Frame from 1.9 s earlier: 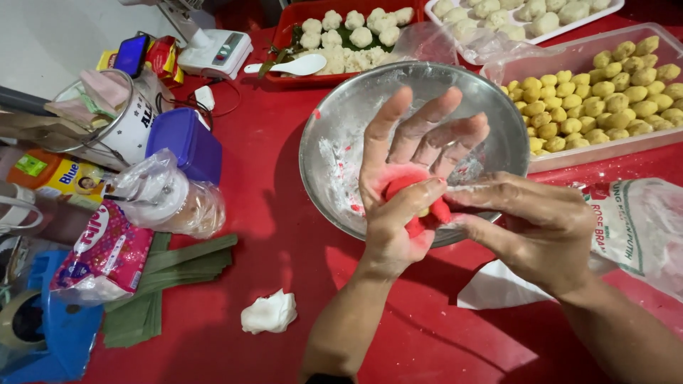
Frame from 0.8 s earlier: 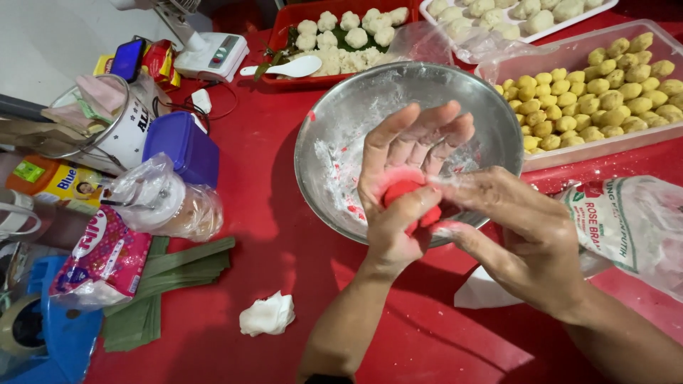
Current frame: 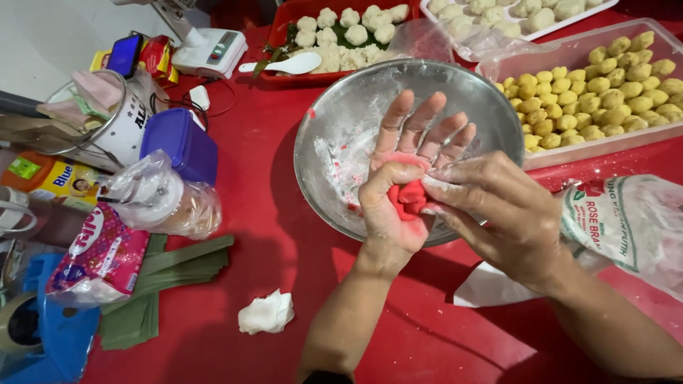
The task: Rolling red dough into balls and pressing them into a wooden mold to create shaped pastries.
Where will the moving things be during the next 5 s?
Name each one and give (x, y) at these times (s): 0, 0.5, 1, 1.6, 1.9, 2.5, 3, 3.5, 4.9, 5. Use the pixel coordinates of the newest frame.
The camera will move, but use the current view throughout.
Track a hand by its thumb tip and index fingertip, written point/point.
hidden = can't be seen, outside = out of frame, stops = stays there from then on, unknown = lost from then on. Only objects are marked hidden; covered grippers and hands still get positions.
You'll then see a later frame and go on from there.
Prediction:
left hand: (419, 169)/(410, 97) (410, 152)/(411, 86) (408, 146)/(433, 80) (397, 135)/(427, 89) (367, 129)/(412, 79) (423, 172)/(443, 73) (392, 150)/(442, 75) (427, 163)/(411, 71) (406, 148)/(437, 97) (407, 149)/(436, 100)
right hand: (429, 210)/(430, 186) (426, 213)/(424, 177) (423, 209)/(417, 165) (431, 202)/(420, 158) (443, 196)/(439, 160) (437, 218)/(430, 162) (429, 218)/(422, 187) (427, 208)/(418, 169) (428, 218)/(414, 173) (423, 219)/(412, 178)

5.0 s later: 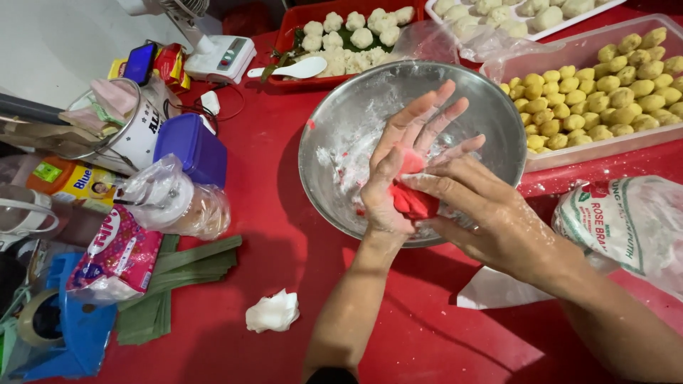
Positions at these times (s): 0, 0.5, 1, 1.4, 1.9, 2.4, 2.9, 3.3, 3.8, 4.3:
red filled dough ball: (413, 199) (409, 198) (402, 192) (409, 198) (436, 183) (418, 177) (415, 181) (426, 187) hidden hidden
left hand: (402, 151)/(431, 104) (396, 150)/(422, 105) (373, 128)/(422, 95) (377, 118)/(428, 91) (347, 119)/(407, 81) (383, 127)/(417, 102) (394, 127)/(423, 101) (408, 140)/(435, 104) (386, 133)/(435, 101) (428, 138)/(453, 98)
right hand: (422, 221)/(409, 180) (419, 230)/(400, 180) (417, 224)/(396, 173) (414, 220)/(398, 183) (435, 206)/(427, 164) (418, 201)/(406, 139) (415, 197)/(398, 147) (425, 185)/(405, 148) (418, 184)/(399, 158) (426, 186)/(407, 145)

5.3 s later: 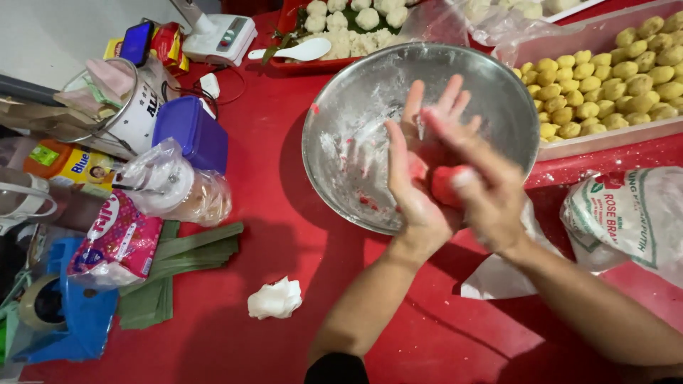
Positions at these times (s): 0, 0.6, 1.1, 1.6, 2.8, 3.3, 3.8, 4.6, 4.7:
red filled dough ball: (449, 185) (452, 186) (453, 187) (499, 177) hidden hidden hidden hidden hidden
steel mixing bowl: (420, 139) (420, 139) (420, 139) (420, 139) (420, 139) (405, 141) (414, 154) (397, 154) (398, 156)
red dough piece: (402, 206) (402, 206) (402, 206) (402, 206) (402, 206) (402, 206) (402, 206) (388, 187) (387, 185)
left hand: (392, 126)/(424, 81) (415, 127)/(453, 77) (407, 120)/(461, 82) (431, 106)/(496, 78) (424, 147)/(465, 91) (337, 146)/(302, 125) (308, 150)/(305, 134) (299, 158)/(296, 137) (299, 159)/(297, 138)
right hand: (483, 160)/(452, 120) (426, 181)/(432, 140) (441, 178)/(436, 190) (583, 139)/(477, 116) outside unknown

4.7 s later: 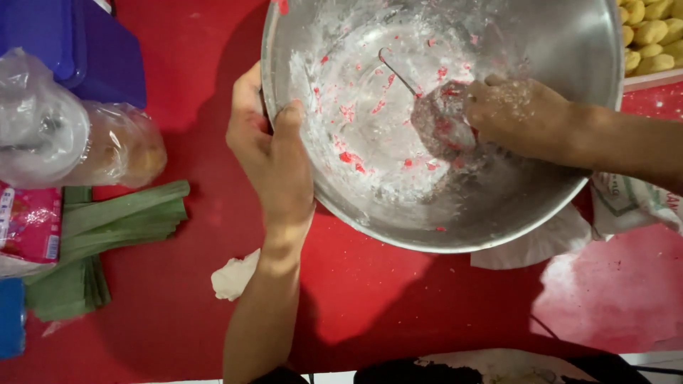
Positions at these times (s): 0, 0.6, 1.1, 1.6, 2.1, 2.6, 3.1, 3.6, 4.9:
steel mixing bowl: (441, 99) (447, 91) (444, 80) (443, 81) (440, 83) (439, 90) (440, 93) (379, 66) (465, 74)
red dough piece: (400, 131) (388, 112) (373, 134) (360, 155) (366, 174) (399, 195) (416, 159) (441, 82) (395, 60)
left hand: (295, 108)/(287, 68) (296, 95)/(289, 51) (291, 93)/(282, 55) (293, 89)/(289, 54) (290, 89)/(287, 53) (297, 88)/(290, 46) (293, 93)/(291, 52) (228, 80)/(217, 47) outside
right hand: (499, 107)/(492, 116) (393, 125)/(392, 132) (377, 170)/(355, 170) (369, 151)/(350, 153) (386, 170)/(357, 173) (397, 175)/(391, 201) (446, 149)/(418, 160) (454, 108)/(443, 109) (437, 123)/(422, 35)

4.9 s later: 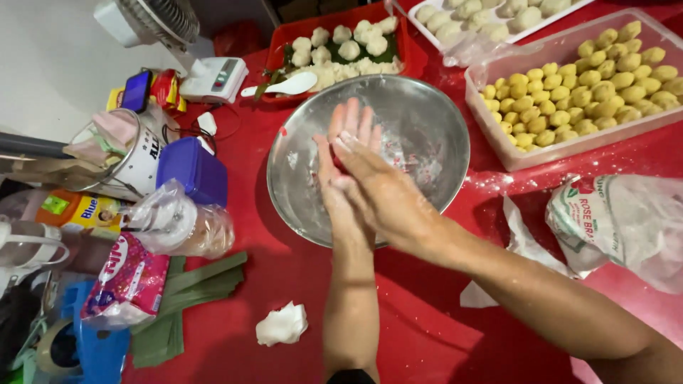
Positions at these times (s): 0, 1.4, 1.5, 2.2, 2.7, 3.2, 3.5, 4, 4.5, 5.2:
red dough piece: (338, 161) (371, 181) (362, 189) (373, 182) (380, 180) (386, 178) (385, 187) (389, 185) (387, 182) (405, 186)
left hand: (315, 135)/(335, 108) (326, 135)/(369, 100) (327, 139)/(372, 106) (338, 141)/(356, 107) (346, 148)/(379, 113) (340, 137)/(373, 100) (346, 136)/(384, 99) (351, 141)/(385, 108) (353, 138)/(397, 102) (358, 133)/(411, 98)
right hand: (337, 184)/(329, 151) (387, 201)/(365, 172) (383, 216)/(361, 181) (387, 204)/(377, 167) (387, 208)/(364, 180) (399, 183)/(383, 164) (402, 201)/(385, 180) (404, 207)/(393, 175) (399, 235)/(386, 192) (456, 203)/(426, 188)

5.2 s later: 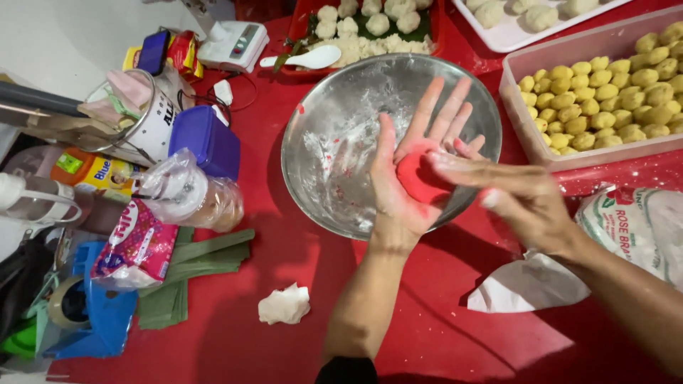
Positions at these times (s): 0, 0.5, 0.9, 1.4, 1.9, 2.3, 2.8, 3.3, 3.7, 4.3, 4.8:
red dough piece: (424, 176) (423, 175) (427, 177) (424, 173) (490, 169) (558, 141) (553, 132) (551, 137) (556, 156) (561, 160) (566, 165)
yellow filling ball: hidden hidden hidden hidden hidden hidden hidden (582, 138) (576, 153) (585, 180) hidden
left hand: (380, 114)/(442, 81) (386, 115)/(442, 82) (392, 117)/(449, 91) (385, 116)/(444, 88) (449, 104)/(518, 68) (540, 66)/(605, 37) (529, 69)/(585, 45) (533, 70)/(587, 41) (583, 104)/(590, 39) (593, 157)/(623, 19) (614, 157)/(604, 1)
right hand: (477, 200)/(446, 180) (499, 182)/(446, 158) (481, 205)/(446, 173) (475, 207)/(442, 158) (508, 242)/(500, 160) outside (657, 98)/(663, 99) (595, 159)/(594, 124) (581, 180)/(583, 113) (586, 197)/(591, 154) (572, 202)/(599, 143)

